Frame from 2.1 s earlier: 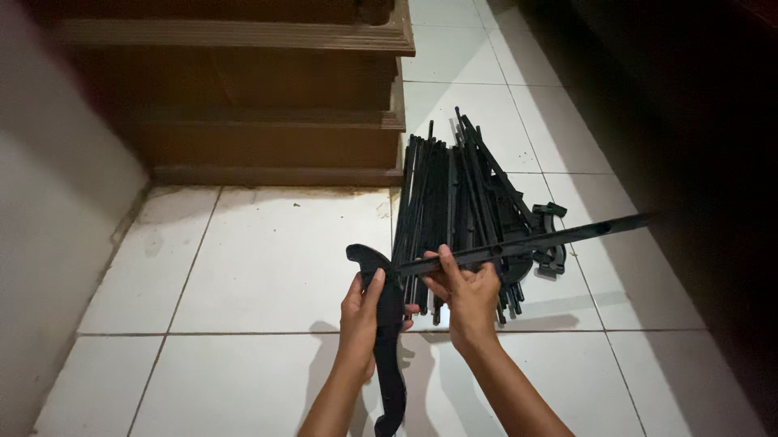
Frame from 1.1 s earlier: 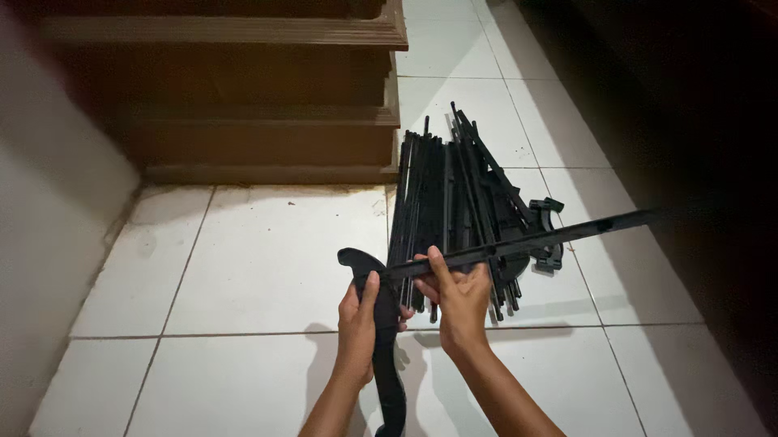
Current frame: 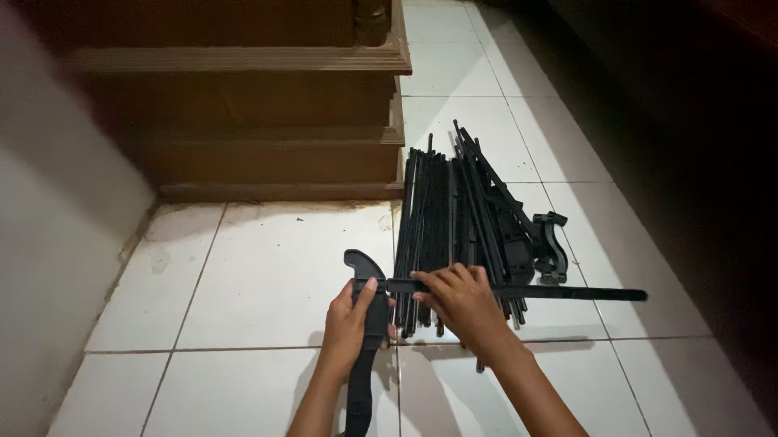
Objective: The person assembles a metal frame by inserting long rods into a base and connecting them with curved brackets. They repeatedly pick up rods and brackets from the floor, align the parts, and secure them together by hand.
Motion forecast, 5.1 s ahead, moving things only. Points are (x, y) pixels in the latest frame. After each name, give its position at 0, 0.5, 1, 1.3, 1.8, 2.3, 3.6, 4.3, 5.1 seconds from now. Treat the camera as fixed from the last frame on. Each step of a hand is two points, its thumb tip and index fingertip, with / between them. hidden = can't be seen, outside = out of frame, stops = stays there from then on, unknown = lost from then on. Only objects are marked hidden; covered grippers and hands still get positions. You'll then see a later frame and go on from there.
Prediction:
curved black plastic base: (368, 334) (369, 335) (391, 340) (387, 327) (337, 320) (340, 327) (321, 310) (310, 297) (291, 280)
flat black rod with holes: (511, 290) (527, 302) (510, 272) (530, 265) (403, 214) (384, 237) (375, 227) (393, 225) (411, 191)
flat black rod with holes: hidden hidden hidden hidden hidden (503, 197) (487, 278) (445, 268) (469, 329)
left hand: (372, 280)/(381, 294) (378, 279)/(381, 295) (385, 292)/(392, 305) (373, 298)/(395, 321) (317, 299)/(342, 303) (324, 311)/(339, 311) (329, 315)/(332, 313) (311, 306)/(328, 317) (286, 289)/(307, 306)
right hand: (415, 304)/(417, 275) (420, 300)/(418, 277) (430, 294)/(422, 273) (436, 290)/(422, 266) (512, 278)/(533, 266) (524, 235)/(541, 235) (479, 273)/(473, 265) (459, 296)/(467, 279) (432, 330)/(446, 339)

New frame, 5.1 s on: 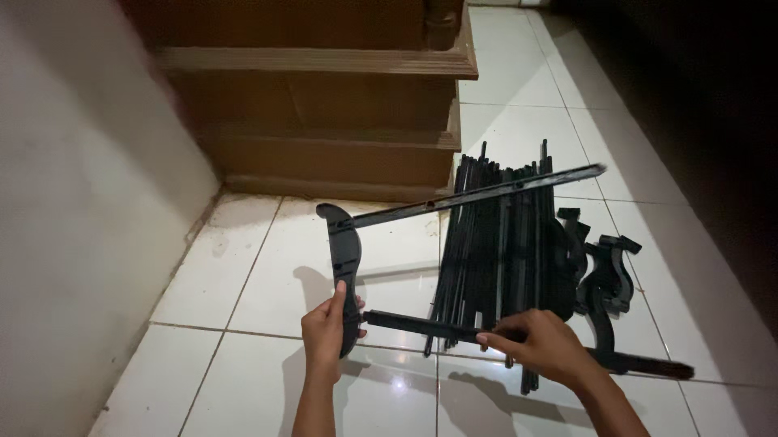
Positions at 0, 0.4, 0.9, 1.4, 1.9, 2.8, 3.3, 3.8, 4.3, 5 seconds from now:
curved black plastic base: (346, 273) (355, 271) (362, 269) (368, 271) (367, 274) (361, 273) (368, 272) (379, 275) (367, 271) (342, 324)
flat black rod with holes: (472, 195) (496, 200) (517, 208) (516, 224) (530, 206) (506, 203) (519, 214) (522, 243) (472, 142) (385, 157)
flat black rod with holes: (523, 344) (526, 345) (529, 344) (535, 337) (537, 339) (528, 336) (538, 336) (543, 333) (524, 233) (474, 200)
left hand: (342, 282)/(359, 301) (351, 281)/(367, 303) (358, 280)/(370, 307) (366, 284)/(374, 308) (364, 284)/(374, 310) (362, 283)/(372, 306) (369, 285)/(377, 308) (377, 291)/(382, 318) (371, 287)/(391, 306) (334, 295)/(357, 326)
right hand: (484, 340)/(497, 351) (486, 339)/(501, 345) (489, 339)/(502, 344) (494, 338)/(510, 342) (494, 337)/(512, 346) (463, 352)/(460, 315) (460, 345)/(458, 323) (458, 340)/(461, 323) (497, 228)/(514, 235) (428, 237)/(432, 255)

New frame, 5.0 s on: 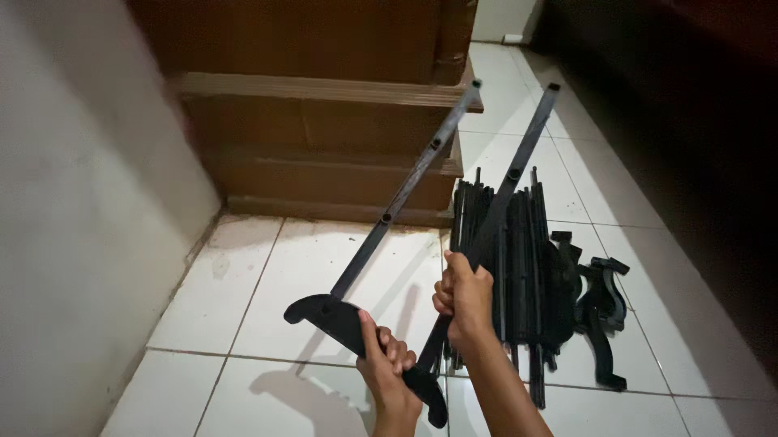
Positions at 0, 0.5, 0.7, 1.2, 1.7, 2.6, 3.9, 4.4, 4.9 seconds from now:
curved black plastic base: (368, 344) (364, 341) (368, 333) (375, 343) (378, 348) (385, 331) (378, 231) stops
flat black rod with holes: (410, 185) (387, 190) (390, 182) (409, 206) (411, 220) (373, 188) (345, 111) stops
flat black rod with holes: (492, 225) (457, 239) (465, 232) (461, 257) (453, 266) (461, 208) (419, 119) stops
curved black plastic base: hidden hidden hidden hidden hidden hidden hidden (548, 291) (564, 281)
left hand: (360, 315)/(383, 345) (356, 318)/(382, 339) (347, 328)/(392, 323) (320, 305)/(343, 303) (339, 314)/(345, 336) (346, 317)/(345, 307) (386, 270)/(381, 267) (406, 279)/(401, 270) (473, 312)/(468, 306)
right hand: (449, 259)/(454, 275) (401, 250)/(420, 235) (373, 235)/(366, 238) (368, 261)/(370, 270) (370, 270)/(381, 285) (435, 299)/(453, 288) (403, 211)/(418, 198) (440, 258)/(441, 251) (542, 303)/(573, 299)

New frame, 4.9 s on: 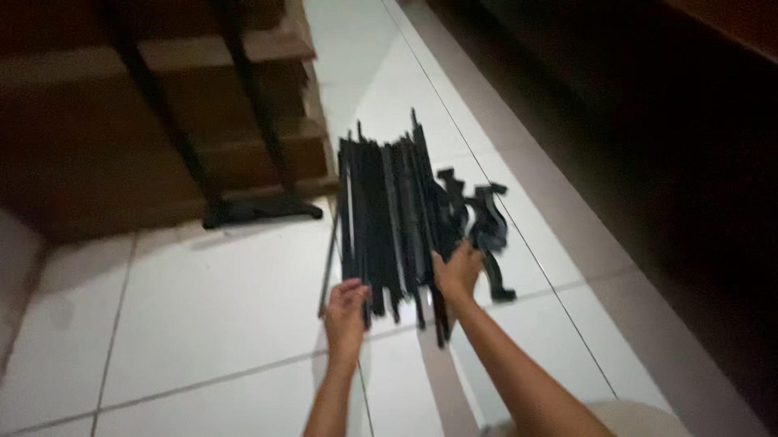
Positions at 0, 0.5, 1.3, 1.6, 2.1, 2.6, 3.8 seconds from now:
curved black plastic base: (447, 231) (452, 241) (252, 331) (257, 325) (257, 326) (248, 326) (233, 322)
flat black rod with holes: hidden hidden (405, 217) (405, 217) (395, 229) (352, 224) (359, 194)
left hand: (363, 286)/(359, 281) (332, 319)/(332, 311) (270, 327)/(257, 309) (282, 321)/(262, 307) (271, 319)/(269, 300) (263, 320)/(262, 310) (240, 322)/(259, 314)
right hand: (434, 256)/(461, 244) (430, 260)/(441, 263) (405, 283)/(402, 277) (415, 282)/(415, 275) (374, 294)/(393, 277) (361, 286)/(371, 276) (312, 288)/(317, 275)

